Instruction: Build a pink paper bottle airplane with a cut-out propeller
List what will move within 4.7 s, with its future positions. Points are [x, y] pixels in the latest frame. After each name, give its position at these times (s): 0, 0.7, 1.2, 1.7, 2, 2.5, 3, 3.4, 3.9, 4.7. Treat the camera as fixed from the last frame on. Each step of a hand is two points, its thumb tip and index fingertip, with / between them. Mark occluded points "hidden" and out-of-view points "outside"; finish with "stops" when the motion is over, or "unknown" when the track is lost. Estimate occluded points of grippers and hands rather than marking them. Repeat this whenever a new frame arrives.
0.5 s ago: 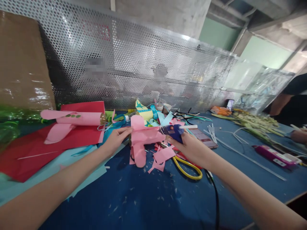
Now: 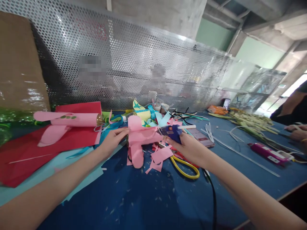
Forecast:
dark blue hot glue gun: [173, 133] [197, 134] [241, 162] [235, 163] stops
right hand: [167, 138]/[168, 141] [188, 137]/[188, 139] [233, 158]/[239, 167] [225, 151]/[241, 157] [163, 129]/[156, 123] [148, 132]/[143, 133] [147, 137]/[141, 136] [149, 139]/[141, 138] [148, 139]/[142, 137] [153, 133]/[149, 131]

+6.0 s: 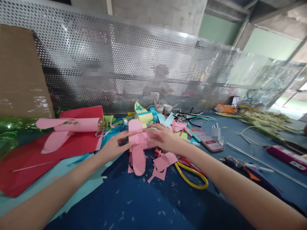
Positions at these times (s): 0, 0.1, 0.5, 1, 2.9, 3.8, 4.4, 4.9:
pink paper bottle airplane with green neck: [143, 140] [143, 140] [143, 140] [143, 140] [132, 127] stops
scissors with yellow and red handles: [189, 171] [189, 171] [189, 171] [189, 171] [200, 163] [177, 143] stops
pink paper rectangle: [166, 161] [166, 161] [166, 161] [166, 161] [167, 158] [142, 186] stops
left hand: [135, 143]/[137, 133] [135, 143]/[137, 133] [133, 141]/[136, 134] [133, 139]/[132, 131] [121, 131]/[119, 130] [118, 127]/[121, 127] [118, 127]/[122, 127] [120, 130]/[119, 128]
right hand: [149, 140]/[143, 132] [148, 140]/[142, 134] [152, 138]/[147, 133] [156, 135]/[151, 129] [202, 165]/[196, 158] [178, 144]/[175, 141] [182, 137]/[181, 133] [182, 139]/[182, 135]

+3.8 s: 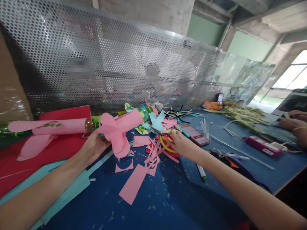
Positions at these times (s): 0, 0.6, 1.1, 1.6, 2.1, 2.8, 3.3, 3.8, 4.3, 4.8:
pink paper bottle airplane with green neck: [121, 125] [122, 126] [123, 125] [130, 130] [140, 129] [144, 140] [143, 137] [143, 135] [142, 138] [142, 138]
cream-colored pen: hidden [175, 130] [177, 132] [181, 135] [151, 148] [152, 144] [150, 147] [154, 143] [161, 157] [150, 156]
left hand: [106, 128]/[110, 127] [107, 128]/[110, 128] [108, 131]/[108, 129] [116, 129]/[118, 130] [121, 130]/[125, 132] [131, 136]/[133, 140] [117, 134]/[115, 136] [130, 151]/[133, 148] [127, 151]/[125, 162] [130, 153]/[123, 165]
right hand: [168, 141]/[165, 139] [172, 134]/[171, 130] [173, 136]/[173, 132] [181, 138]/[176, 137] [146, 160]/[144, 161] [144, 168]/[142, 167] [143, 162]/[141, 160] [145, 158]/[145, 155] [153, 156]/[152, 161] [141, 154]/[146, 156]

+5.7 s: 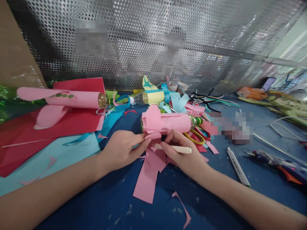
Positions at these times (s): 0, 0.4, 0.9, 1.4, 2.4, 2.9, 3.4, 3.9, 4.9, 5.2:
cream-colored pen: [174, 149] [172, 148] [173, 149] [179, 147] [214, 121] [223, 140] stops
white marker with green end: [238, 167] [238, 167] [238, 167] [238, 167] [238, 167] [238, 167] [246, 166] [217, 170] [169, 148] [175, 146]
left hand: [151, 140]/[141, 150] [151, 140]/[139, 151] [151, 139]/[138, 151] [151, 139]/[137, 151] [150, 135]/[134, 148] unknown
right hand: [161, 144]/[169, 148] [160, 145]/[167, 148] [162, 146]/[169, 149] [168, 141]/[176, 146] [216, 132]/[211, 128] [220, 116]/[219, 116] [243, 160]/[232, 151] [182, 173]/[188, 167] [154, 144]/[162, 146] [161, 143]/[168, 143]

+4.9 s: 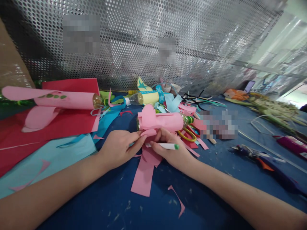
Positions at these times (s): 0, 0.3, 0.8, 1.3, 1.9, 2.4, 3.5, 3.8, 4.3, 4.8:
white marker with green end: [164, 146] [170, 144] [174, 145] [171, 153] [167, 145] [167, 145] [175, 147] [168, 146] [169, 143] [171, 142]
right hand: [150, 143]/[158, 145] [157, 142]/[164, 141] [160, 143]/[167, 143] [157, 153]/[163, 153] [154, 144]/[160, 144] [155, 141]/[161, 142] [164, 147]/[168, 147] [154, 147]/[162, 146] [153, 141]/[160, 142] [162, 138]/[170, 142]

